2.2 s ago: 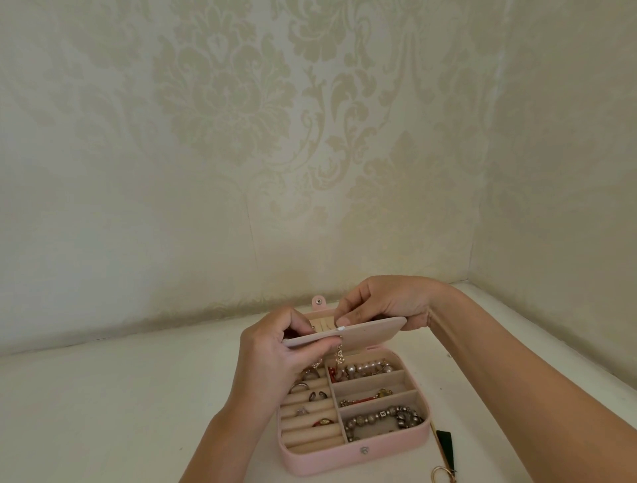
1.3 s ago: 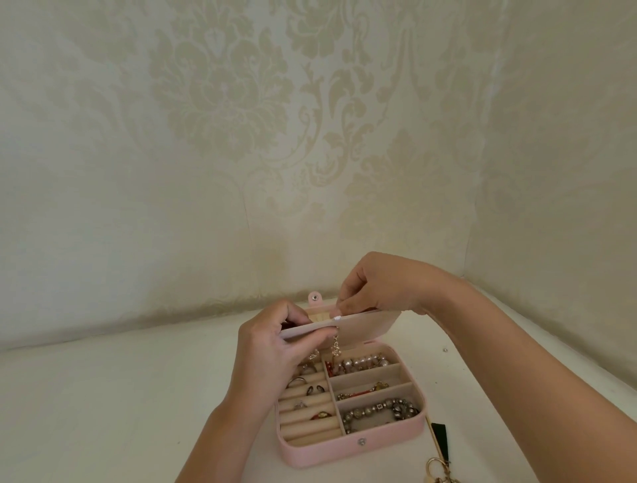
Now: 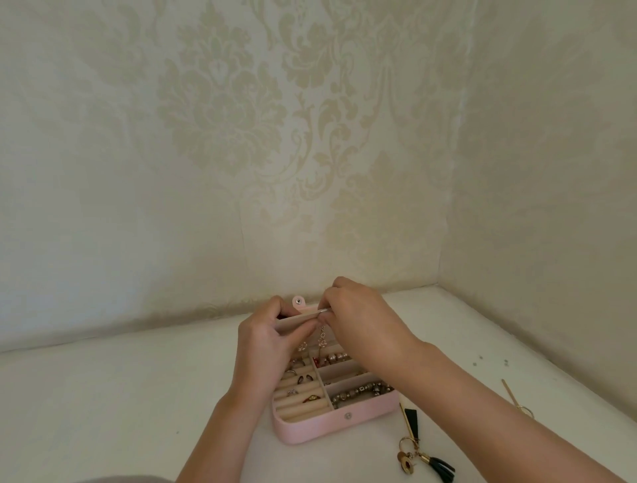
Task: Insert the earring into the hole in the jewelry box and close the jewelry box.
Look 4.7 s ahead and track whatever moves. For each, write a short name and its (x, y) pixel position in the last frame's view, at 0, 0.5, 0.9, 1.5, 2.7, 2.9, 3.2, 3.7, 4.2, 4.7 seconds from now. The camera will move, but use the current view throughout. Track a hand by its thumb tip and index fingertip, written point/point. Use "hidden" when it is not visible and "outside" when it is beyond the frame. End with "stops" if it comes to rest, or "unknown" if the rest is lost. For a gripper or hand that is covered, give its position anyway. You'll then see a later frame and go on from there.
pink jewelry box: (333, 378) (333, 373) (334, 375) (337, 370) (338, 368) (339, 367) (339, 365) stops
tiny metal earring back: (418, 348) (418, 348) (418, 348) (418, 348) (418, 348) (418, 348) (416, 345) (375, 286) (286, 272) (285, 277)
left hand: (317, 323)/(300, 326) (318, 312)/(298, 315) (319, 306)/(298, 313) (326, 303)/(303, 309) (325, 295)/(301, 301) (325, 295)/(299, 302) (323, 290)/(300, 297) (310, 287)/(299, 289) (281, 290)/(284, 287) (288, 287)/(285, 278)
right hand: (323, 308)/(321, 307) (314, 297)/(314, 296) (316, 294)/(314, 295) (481, 335)/(473, 332) (439, 346)/(434, 335) (423, 351)/(419, 340) (421, 351)/(419, 348) (378, 286)/(378, 284) (287, 275)/(284, 269) (286, 276)/(281, 270)

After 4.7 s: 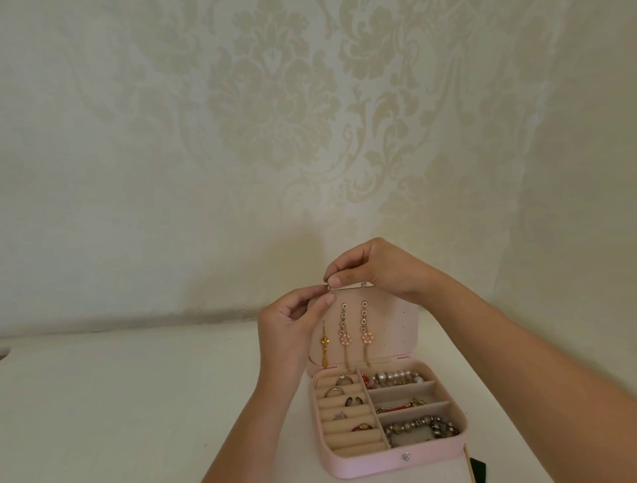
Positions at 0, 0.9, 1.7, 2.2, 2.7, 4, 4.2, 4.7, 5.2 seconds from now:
left hand: (331, 298)/(328, 287) (327, 314)/(330, 314) (325, 310)/(327, 313) (328, 308)/(315, 300) (326, 311)/(315, 308) stops
right hand: (330, 285)/(325, 278) (325, 286)/(325, 280) (326, 290)/(327, 283) (322, 282)/(324, 280) (319, 291)/(317, 288) (327, 299)/(322, 293) (327, 300)/(324, 293) (325, 301)/(327, 292) (322, 300)/(316, 300)

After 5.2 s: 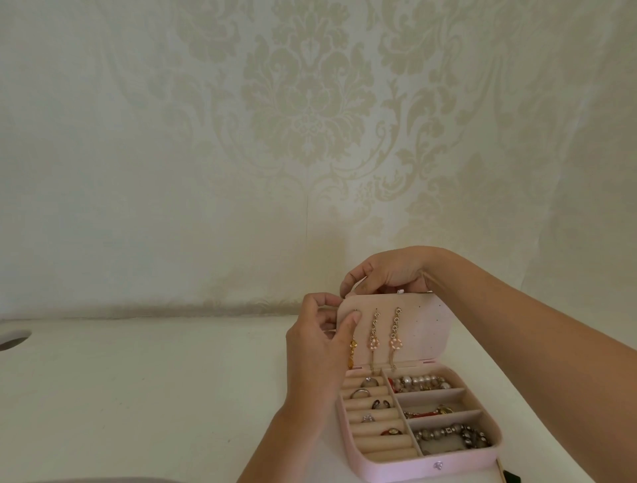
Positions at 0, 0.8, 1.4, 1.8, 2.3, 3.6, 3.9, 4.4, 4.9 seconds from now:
pink jewelry box: (409, 395) (410, 395) (410, 395) (408, 396) (408, 395) (410, 395) (410, 396) (408, 396) (422, 397)
left hand: (356, 312)/(344, 304) (355, 309)/(352, 303) (356, 308)/(352, 304) (355, 307)/(352, 305) (354, 310)/(353, 309) (398, 301)/(395, 284) (400, 302)/(399, 285) (409, 300)/(410, 284) (417, 299)/(418, 284)
right hand: (349, 299)/(344, 299) (371, 307)/(362, 301) (373, 315)/(369, 302) (373, 312)/(369, 298) (372, 315)/(371, 303) (616, 395)/(584, 384) (636, 436)/(618, 423) (620, 440)/(612, 433) (607, 417)/(594, 408)

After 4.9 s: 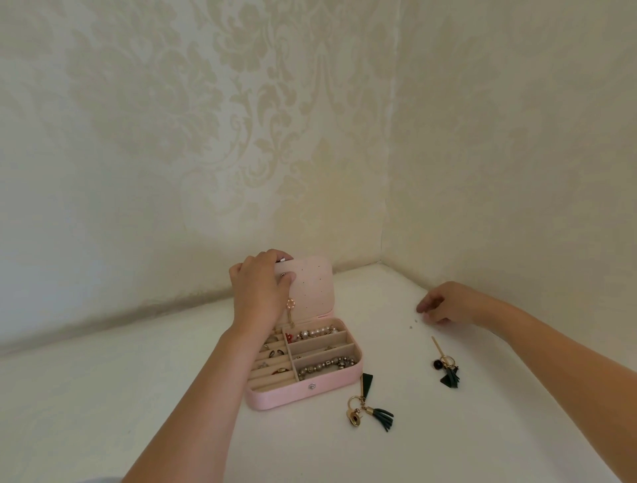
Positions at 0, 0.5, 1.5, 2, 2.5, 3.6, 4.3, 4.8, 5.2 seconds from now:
green tassel earring with gold hoop: (365, 405) (365, 405) (365, 405) (365, 405) (354, 414) (324, 358) (308, 307) stops
left hand: (289, 266)/(288, 255) (288, 267)/(287, 254) (278, 265)/(290, 257) (279, 265)/(288, 256) (279, 267)/(287, 257) (274, 261)/(291, 259) (290, 278)/(300, 260) (296, 280)/(302, 262) (298, 276)/(302, 263)
right hand: (426, 318)/(418, 314) (431, 322)/(416, 330) (401, 322)/(395, 327) (372, 373)/(369, 405) (349, 427)/(346, 416) (330, 325)/(325, 323) (306, 284)/(302, 277) stops

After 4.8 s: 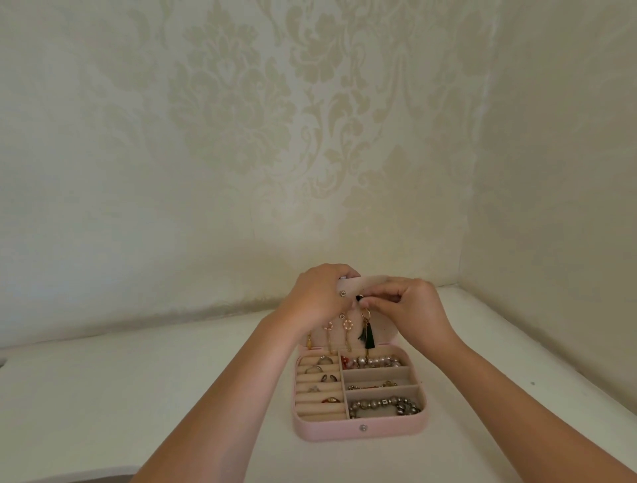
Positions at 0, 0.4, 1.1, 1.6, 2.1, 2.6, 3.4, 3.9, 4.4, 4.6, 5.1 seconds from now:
left hand: (356, 300)/(364, 281) (358, 295)/(363, 282) (362, 295)/(363, 282) (367, 289)/(362, 278) (364, 293)/(363, 283) (370, 293)/(365, 284) stops
right hand: (361, 302)/(358, 295) (364, 303)/(361, 297) (365, 301)/(368, 298) (363, 304)/(367, 297) (360, 301)/(368, 300) (380, 283)/(380, 290) (413, 269)/(409, 266) (409, 269)/(409, 268) (365, 283)/(367, 288) (367, 290)/(366, 294) (370, 298)/(363, 302)

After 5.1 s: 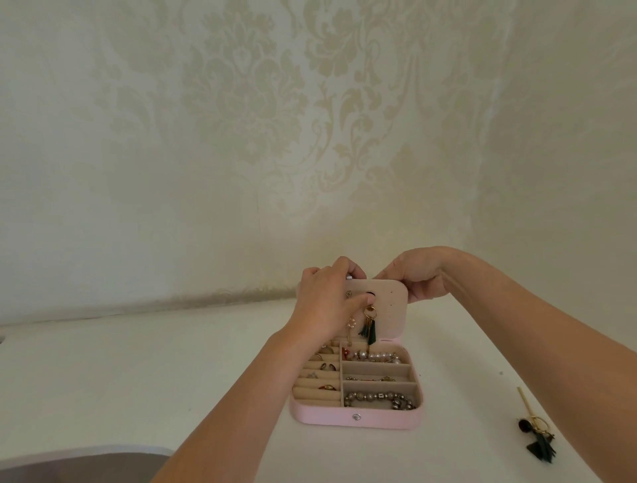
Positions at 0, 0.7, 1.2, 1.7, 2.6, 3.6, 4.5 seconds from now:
right hand: (373, 291)/(366, 295) (375, 293)/(367, 299) (376, 293)/(365, 298) (371, 290)/(363, 295) (375, 295)/(366, 299) (374, 291)/(363, 303) (509, 369)/(515, 365)

